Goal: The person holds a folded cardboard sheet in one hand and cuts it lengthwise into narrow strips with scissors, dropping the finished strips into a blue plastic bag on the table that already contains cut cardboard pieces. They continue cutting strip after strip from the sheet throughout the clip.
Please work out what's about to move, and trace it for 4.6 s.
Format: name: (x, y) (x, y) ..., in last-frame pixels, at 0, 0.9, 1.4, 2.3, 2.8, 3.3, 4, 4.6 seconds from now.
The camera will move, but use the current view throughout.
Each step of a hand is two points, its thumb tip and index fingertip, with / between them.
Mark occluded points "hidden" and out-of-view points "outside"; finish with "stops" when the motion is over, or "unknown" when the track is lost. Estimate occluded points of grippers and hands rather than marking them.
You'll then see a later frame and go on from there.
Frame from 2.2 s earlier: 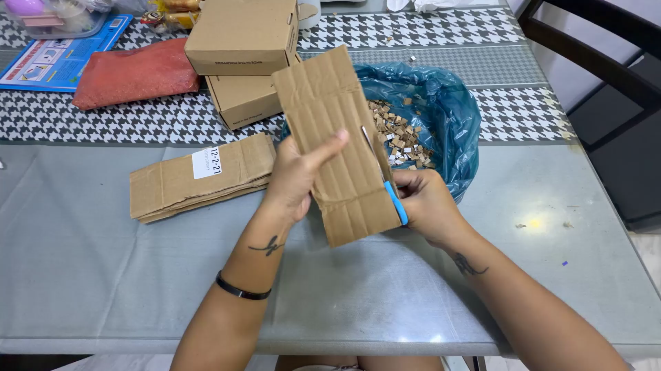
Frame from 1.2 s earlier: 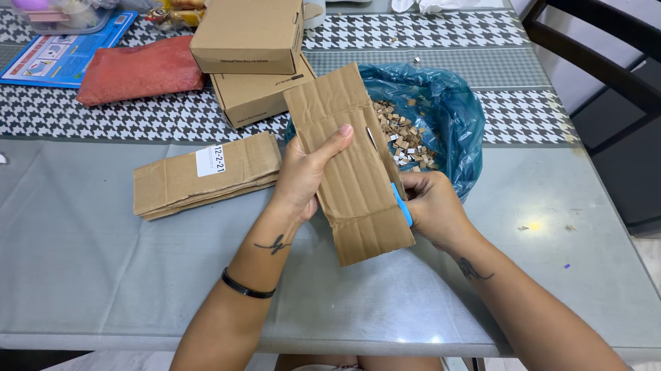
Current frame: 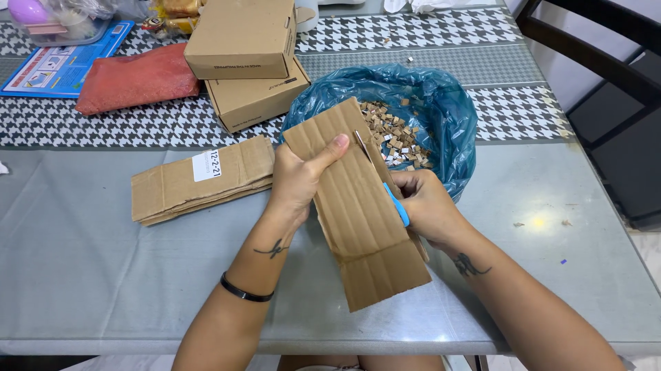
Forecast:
cardboard sheet being cut: (356, 204) (371, 228) (375, 226) (357, 215) (364, 267) (322, 225) (297, 128) (245, 71)
blue-handled scissors: (383, 182) (391, 181) (395, 182) (406, 161) (463, 124) (525, 113) (413, 167) (394, 160)
narrow cardboard strip: hidden (413, 224) (405, 199) (428, 198) (467, 142) (399, 108) (345, 82) (345, 82)
left hand: (345, 141)/(341, 129) (367, 158)/(365, 150) (368, 157)/(369, 150) (360, 147)/(367, 145) (409, 204)/(421, 198) (347, 161)/(353, 160) (296, 121)/(261, 89) (304, 116)/(301, 111)
right hand: (372, 207)/(366, 193) (375, 193)/(371, 180) (375, 195)/(372, 183) (392, 178)/(393, 178) (437, 122)/(440, 134) (497, 103)/(533, 108) (388, 177)/(430, 156) (393, 182)/(390, 158)

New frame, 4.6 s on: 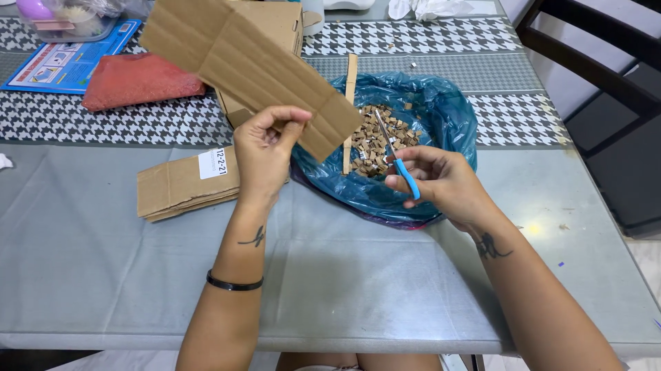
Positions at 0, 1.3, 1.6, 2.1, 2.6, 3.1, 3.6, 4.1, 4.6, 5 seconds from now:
cardboard sheet being cut: (251, 70) (303, 82) (302, 83) (298, 85) (312, 98) (309, 108) (322, 120) (337, 135) (335, 146) (338, 153)
blue-handled scissors: (397, 161) (388, 181) (390, 179) (385, 179) (388, 179) (385, 182) (389, 179) (392, 180) (386, 185) (384, 181)
left hand: (309, 116)/(305, 110) (360, 150)/(324, 103) (360, 149)/(323, 103) (353, 147)/(317, 102) (358, 150)/(334, 116) (341, 138)/(316, 119) (350, 148)/(318, 138) (365, 163)/(331, 149) (344, 141)/(316, 142) (344, 142)/(312, 145)
right hand: (395, 182)/(392, 159) (372, 206)/(379, 200) (375, 203)/(381, 200) (369, 202)/(383, 203) (368, 202)/(381, 202) (369, 204)/(376, 201) (377, 203)/(378, 194) (377, 201)/(373, 187) (372, 208)/(368, 191) (375, 199)/(384, 200)

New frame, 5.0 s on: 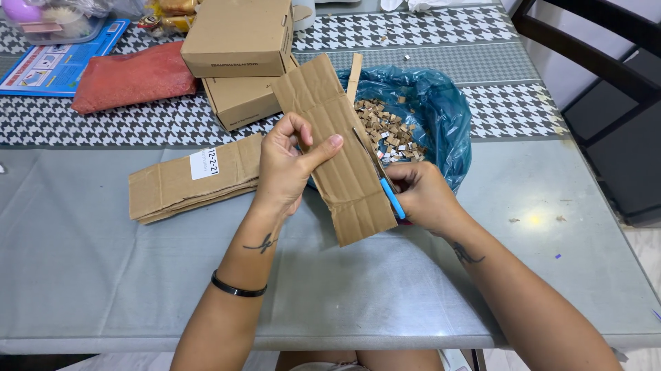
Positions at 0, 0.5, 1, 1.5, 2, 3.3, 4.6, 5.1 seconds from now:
cardboard sheet being cut: (334, 150) (352, 161) (350, 162) (340, 168) (345, 180) (371, 211) (376, 228) (379, 284)
blue-handled scissors: (381, 178) (392, 177) (388, 175) (380, 184) (380, 182) (390, 173) (390, 168) (470, 126)
narrow cardboard strip: hidden hidden hidden hidden hidden (399, 186) (408, 206) (462, 145)
left hand: (339, 140)/(307, 143) (356, 151)/(322, 154) (347, 143)/(321, 147) (328, 126)/(292, 109) (332, 135)/(333, 122) (361, 146)/(364, 142) (373, 160)/(379, 156) (422, 226)/(426, 216)
right hand: (372, 197)/(381, 197) (382, 197)/(383, 191) (376, 192)/(390, 191) (368, 200)/(384, 199) (369, 199)/(375, 186) (369, 196)/(364, 176) (374, 186)/(374, 185) (449, 111)/(449, 128)

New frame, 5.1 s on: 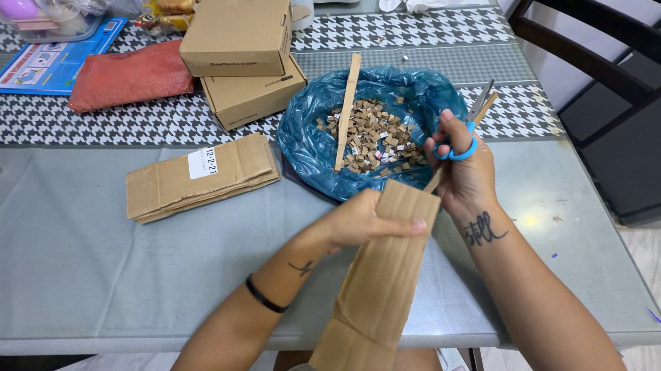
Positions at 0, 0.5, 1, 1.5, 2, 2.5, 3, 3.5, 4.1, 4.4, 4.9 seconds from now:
cardboard sheet being cut: (377, 283) (337, 210) (317, 162) (302, 92) (288, 85) (283, 87) (305, 94) (297, 101) (311, 107) (310, 113) (324, 120)
blue-handled scissors: (467, 126) (520, 121) (383, 180) (416, 148) (377, 183) (373, 182) (377, 180) (373, 182) (377, 188) (376, 184) (384, 182)
narrow cardboard strip: (460, 144) (367, 64) (369, 98) stops
left hand: (420, 226)/(423, 216) (348, 158)/(339, 142) (306, 110)/(255, 111) (362, 157)/(342, 115) (349, 151)/(323, 100) (338, 139)/(317, 96) (354, 152)/(325, 99) (339, 143)/(312, 101) (352, 152)/(326, 115) (349, 150)/(322, 114) (361, 158)/(333, 135)
right hand: (446, 111)/(446, 128) (511, 94)/(535, 108) (366, 200)/(381, 165) (383, 160)/(395, 168) (358, 207)/(365, 205) (357, 206)/(379, 213) (355, 201)/(372, 209) (355, 208)/(372, 212) (353, 207)/(351, 196) (357, 205)/(359, 198) (367, 200)/(366, 190)

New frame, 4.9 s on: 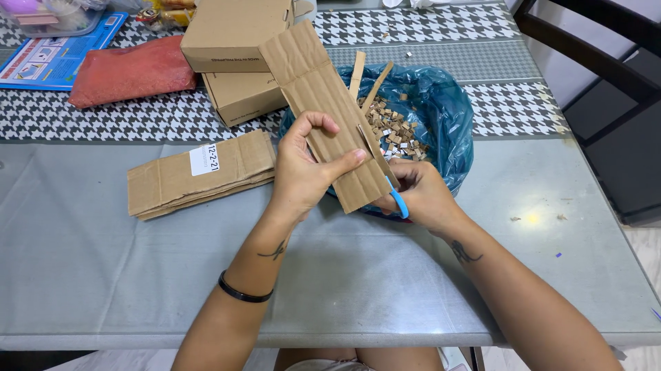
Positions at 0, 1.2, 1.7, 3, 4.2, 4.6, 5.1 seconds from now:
cardboard sheet being cut: (325, 116) (324, 136) (330, 135) (314, 123) (346, 148) (340, 146) (338, 172)
blue-handled scissors: (386, 179) (376, 183) (385, 185) (382, 194) (383, 166) (375, 161) (378, 185)
left hand: (363, 155)/(335, 132) (347, 142)/(318, 118) (355, 147)/(326, 123) (321, 122)/(320, 112) (354, 142)/(322, 141) (325, 120)/(287, 107) (319, 121)/(319, 112)
right hand: (369, 198)/(368, 188) (365, 202)/(372, 195) (369, 209)/(357, 194) (368, 219)/(374, 219) (370, 197)/(364, 181) (372, 194)/(372, 185) (370, 208)/(362, 194)

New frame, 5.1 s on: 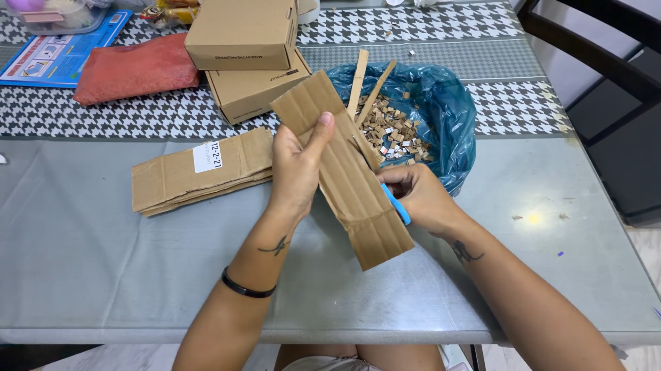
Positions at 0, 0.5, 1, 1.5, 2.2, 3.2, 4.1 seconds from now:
cardboard sheet being cut: (342, 170) (333, 173) (367, 190) (377, 205) (391, 225) (369, 222) (435, 100)
blue-handled scissors: (381, 183) (373, 185) (401, 192) (398, 187) (403, 185) (392, 164) (475, 122)
narrow cardboard strip: hidden hidden hidden hidden hidden (419, 148) (480, 87)
left hand: (324, 118)/(323, 110) (297, 107)/(313, 119) (334, 122)/(350, 123) (349, 130)/(365, 131) (368, 147)/(385, 159) (362, 144)/(373, 160) (377, 165)/(380, 142)
right hand: (373, 206)/(365, 193) (365, 210)/(363, 201) (377, 202)/(365, 184) (376, 189)/(366, 178) (377, 188)/(370, 176) (378, 179)/(375, 182) (455, 140)/(438, 122)

